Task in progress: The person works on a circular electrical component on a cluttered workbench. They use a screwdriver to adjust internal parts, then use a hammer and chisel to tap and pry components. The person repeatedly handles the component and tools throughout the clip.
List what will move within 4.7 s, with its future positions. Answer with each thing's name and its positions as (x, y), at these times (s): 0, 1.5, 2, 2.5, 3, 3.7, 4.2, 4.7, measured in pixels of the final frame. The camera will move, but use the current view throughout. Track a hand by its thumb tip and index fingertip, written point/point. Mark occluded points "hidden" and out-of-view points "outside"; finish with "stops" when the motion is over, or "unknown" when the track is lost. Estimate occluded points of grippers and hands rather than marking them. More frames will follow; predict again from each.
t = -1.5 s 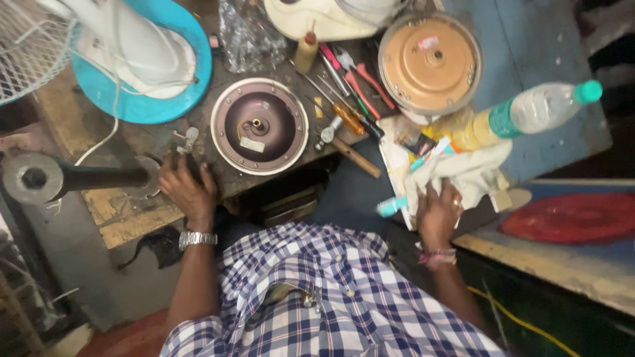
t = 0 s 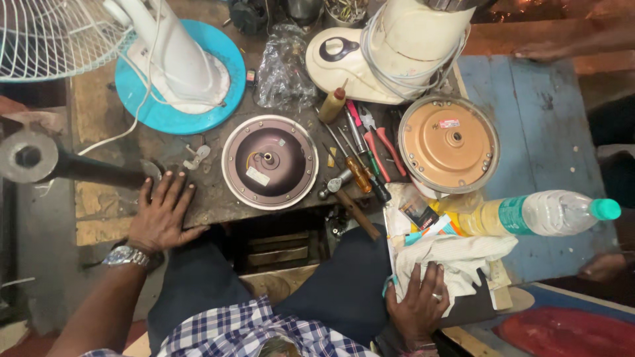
round purple fan motor housing: (269, 162) (269, 162) (269, 162) (278, 154) (284, 154) (282, 157) (273, 187) (281, 156)
left hand: (205, 228)/(191, 185) (200, 229)/(188, 186) (222, 220)/(199, 177) (282, 184)/(260, 137) (285, 182)/(266, 126) (285, 178)/(265, 121) (269, 209)/(249, 151) (281, 184)/(258, 128)
right hand: (392, 280)/(418, 263) (408, 278)/(430, 266) (348, 226)/(365, 205) (276, 206)/(294, 174) (285, 200)/(307, 170) (357, 174)/(383, 147) (411, 117)/(446, 87) (444, 170)/(485, 144)

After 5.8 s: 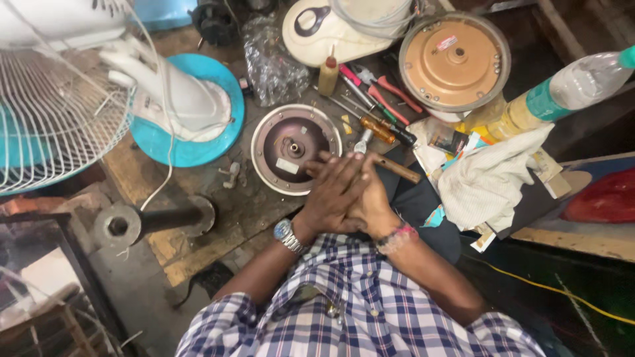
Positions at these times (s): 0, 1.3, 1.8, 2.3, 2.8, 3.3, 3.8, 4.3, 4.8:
round purple fan motor housing: (296, 149) (296, 149) (296, 149) (296, 149) (284, 156) (291, 156) (287, 156) (288, 155) (280, 152)
clear plastic bag: (272, 62) (258, 63) (249, 63) (240, 64) (232, 65) stops
black-handled screwdriver: (387, 124) (387, 124) (387, 124) (387, 124) (387, 124) (387, 124) (387, 124) (387, 124) (386, 143)
left hand: (368, 216)/(368, 169) (251, 86)/(234, 53) (220, 34)/(213, 21) (214, 53)/(216, 32) (297, 188)/(249, 165) (300, 183)/(266, 143) (291, 186)/(262, 135) (287, 185)/(262, 131) (286, 186)/(253, 139)
right hand: (375, 173)/(340, 158) (387, 210)/(386, 202) (385, 210)/(384, 202) (383, 209)/(383, 201) (381, 204)/(380, 198) (382, 156)/(386, 142) (390, 141)/(393, 129) (387, 155)/(390, 135) (394, 158)/(405, 144)

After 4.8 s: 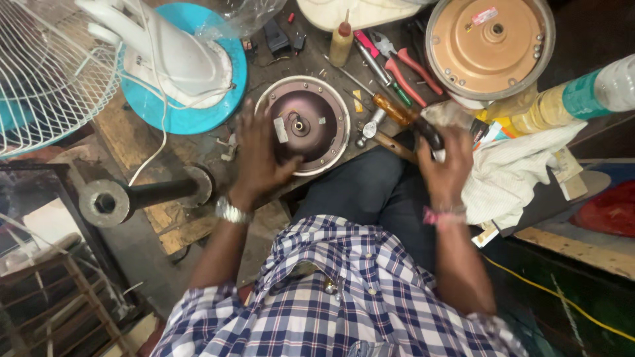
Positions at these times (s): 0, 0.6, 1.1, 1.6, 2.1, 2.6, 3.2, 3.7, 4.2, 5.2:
black-handled screwdriver: (417, 121) (331, 189) (285, 177) (285, 165) (270, 164) (251, 154) (347, 177) (405, 150) (395, 144) (394, 141)
red-handled pliers: (399, 63) (399, 63) (399, 63) (395, 58) (388, 63) (380, 71) (433, 154) (509, 188) (505, 186) (443, 166)
left hand: (301, 158)/(270, 103) (351, 198)/(353, 174) (303, 180)/(296, 165) (298, 174)/(294, 159) (282, 171)/(279, 155) (262, 159)/(258, 144) (367, 192)/(355, 164) (432, 169)/(422, 138) (422, 159)/(409, 132) (422, 154)/(410, 125)
right hand: (422, 138)/(438, 124) (399, 152)/(409, 140) (405, 125)/(410, 115) (400, 80)/(401, 69) (387, 71)/(396, 72) (390, 91)/(396, 76) (444, 190)/(438, 167) (480, 205)/(493, 195) (475, 199)/(489, 187) (433, 193)/(448, 175)

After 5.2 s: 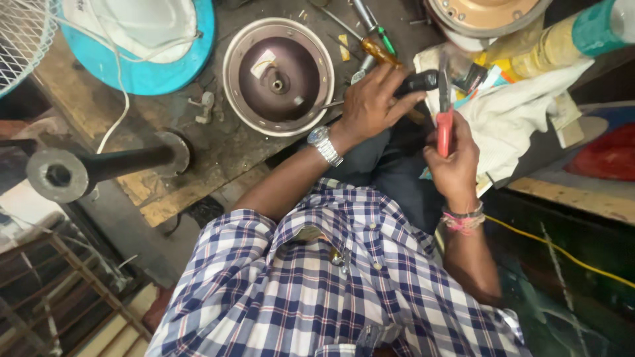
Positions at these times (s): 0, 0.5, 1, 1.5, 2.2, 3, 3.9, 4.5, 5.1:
black-handled screwdriver: (392, 89) (393, 107) (389, 113) (400, 98) (400, 78) (404, 72) (406, 75) (274, 122) (222, 95)
red-handled pliers: (444, 116) (495, 129) (494, 133) (500, 137) (507, 138) (509, 138) (504, 120) (456, 134) (410, 138)
left hand: (423, 102)/(410, 70) (425, 120)/(409, 91) (420, 135)/(404, 103) (418, 112)/(418, 83) (418, 87)/(415, 58) (423, 83)/(420, 51) (420, 92)/(420, 65) (285, 136)/(268, 107) (236, 95)/(213, 74)
right hand: (432, 147)/(448, 126) (452, 151)/(483, 120) (454, 155)/(483, 126) (457, 159)/(489, 130) (464, 159)/(497, 130) (466, 160)/(499, 130) (461, 147)/(490, 126) (424, 157)/(448, 127) (387, 164)/(404, 131)

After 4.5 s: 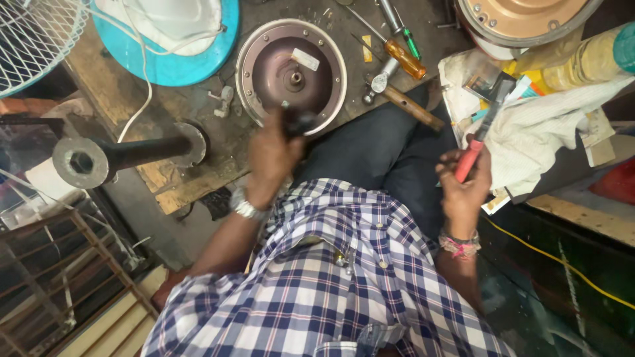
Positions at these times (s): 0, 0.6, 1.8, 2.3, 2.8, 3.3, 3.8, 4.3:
black-handled screwdriver: (292, 121) (243, 90) (426, 108) (424, 98) (423, 98) (423, 96) (427, 91) (426, 112)
red-handled pliers: (476, 145) (428, 145) (504, 165) (507, 163) (509, 162) (506, 161) (585, 230) (501, 156)
left hand: (301, 135)/(286, 105) (256, 91)/(236, 70) (436, 123)/(442, 102) (435, 111)/(437, 94) (433, 110)/(437, 92) (433, 108)/(438, 90) (442, 102)/(440, 87) (436, 129)/(442, 108)
right hand: (441, 166)/(469, 137) (402, 170)/(422, 138) (458, 177)/(497, 154) (461, 176)/(497, 154) (462, 176)/(500, 153) (461, 179)/(497, 153) (518, 171)/(547, 165) (460, 173)/(486, 154)

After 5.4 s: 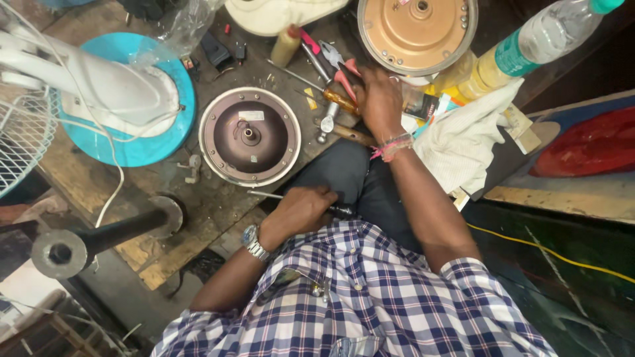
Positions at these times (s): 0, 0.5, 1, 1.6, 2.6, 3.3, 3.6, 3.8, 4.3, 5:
black-handled screwdriver: (313, 204) (335, 179) (355, 128) (324, 134) (317, 143) (287, 149) (296, 150) (300, 145) (302, 144) (301, 117)
left hand: (326, 218)/(335, 200) (344, 190)/(342, 163) (253, 160)/(187, 132) (265, 159)/(232, 116) (268, 149)/(229, 115) (270, 148)/(230, 116) (272, 147)/(231, 114) (271, 147)/(232, 114) (271, 147)/(231, 113) (269, 136)/(231, 113)
right hand: (354, 89)/(357, 66) (344, 180)/(350, 153) (359, 140)/(396, 109) (323, 139)/(335, 114) (317, 143)/(332, 121) (286, 154)/(274, 131) (305, 155)/(298, 138) (305, 144)/(305, 122) (311, 148)/(310, 128) (299, 110)/(292, 100)

